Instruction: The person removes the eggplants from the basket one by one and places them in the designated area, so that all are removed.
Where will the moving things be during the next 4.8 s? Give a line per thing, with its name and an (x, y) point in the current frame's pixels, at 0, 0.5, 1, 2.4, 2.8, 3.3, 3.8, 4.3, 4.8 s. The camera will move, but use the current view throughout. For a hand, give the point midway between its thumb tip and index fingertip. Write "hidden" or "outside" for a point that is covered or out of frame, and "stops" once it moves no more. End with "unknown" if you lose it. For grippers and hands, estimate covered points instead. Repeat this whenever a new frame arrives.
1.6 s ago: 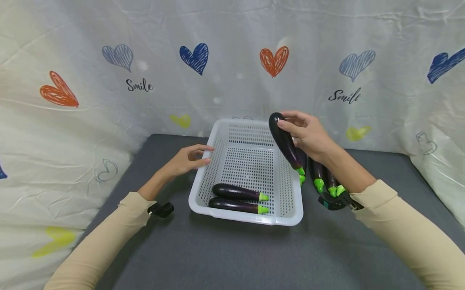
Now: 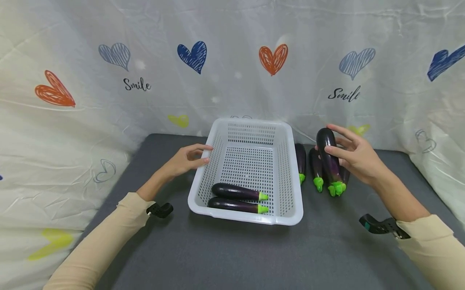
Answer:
purple eggplant with green stem: (330, 160) (357, 170) (369, 182) (373, 181) (371, 177) (363, 172) (364, 173) (370, 179) (370, 179)
right hand: (326, 137) (342, 148) (349, 158) (364, 164) (365, 161) (361, 158) (360, 160) (374, 160) (377, 154)

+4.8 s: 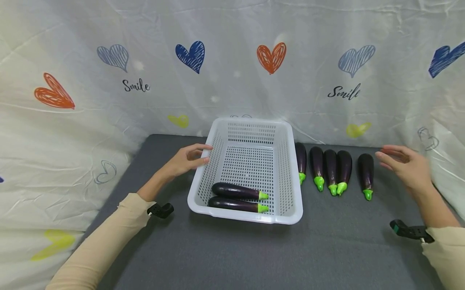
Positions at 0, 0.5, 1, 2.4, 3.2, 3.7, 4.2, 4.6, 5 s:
right hand: (378, 152) (351, 150) (331, 154) (276, 165) (248, 173) (240, 167) (226, 155) (219, 159) (218, 159)

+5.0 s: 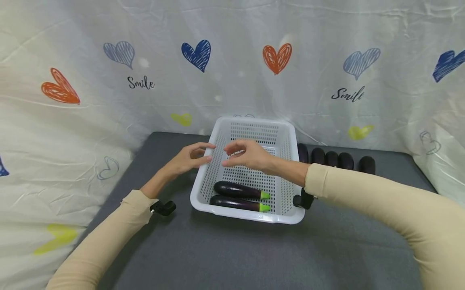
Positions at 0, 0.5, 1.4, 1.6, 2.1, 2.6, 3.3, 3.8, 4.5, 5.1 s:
purple eggplant with green stem: (241, 190) (241, 190) (241, 190) (241, 191) (240, 189) (238, 183) (244, 166) (257, 160) (275, 152) (285, 154)
right hand: (222, 157) (216, 164) (215, 180) (216, 186) (215, 185) (214, 176) (224, 151) (241, 136) (268, 124) (281, 131)

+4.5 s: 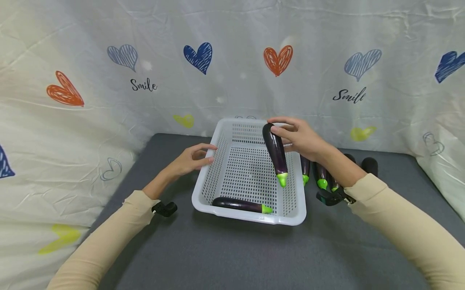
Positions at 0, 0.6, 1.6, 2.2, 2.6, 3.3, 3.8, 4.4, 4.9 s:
purple eggplant with green stem: (276, 153) (286, 155) (302, 168) (321, 167) (331, 172) (341, 180) (358, 183) (378, 182) (390, 182)
right hand: (269, 125) (282, 132) (300, 148) (320, 147) (336, 153) (345, 163) (361, 166) (380, 166) (391, 165)

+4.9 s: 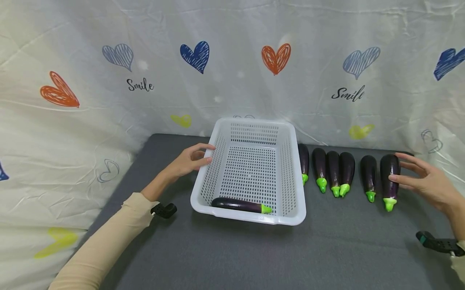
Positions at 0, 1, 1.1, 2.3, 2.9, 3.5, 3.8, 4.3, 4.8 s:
right hand: (390, 164) (385, 164) (385, 165) (399, 161) (365, 153) (334, 158) (323, 160) (303, 166) (284, 172)

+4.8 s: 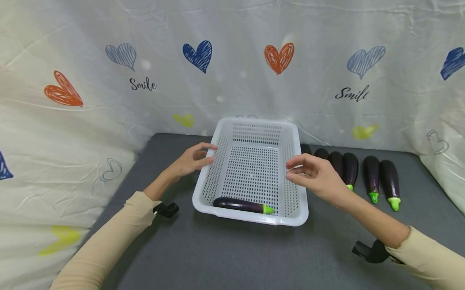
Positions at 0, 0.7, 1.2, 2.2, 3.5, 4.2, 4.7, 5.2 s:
purple eggplant with green stem: (243, 205) (243, 205) (243, 205) (243, 205) (236, 202) (237, 194) (246, 187) (252, 184)
right hand: (287, 173) (258, 186) (243, 193) (232, 198) (227, 199) (228, 191) (236, 181) (245, 176)

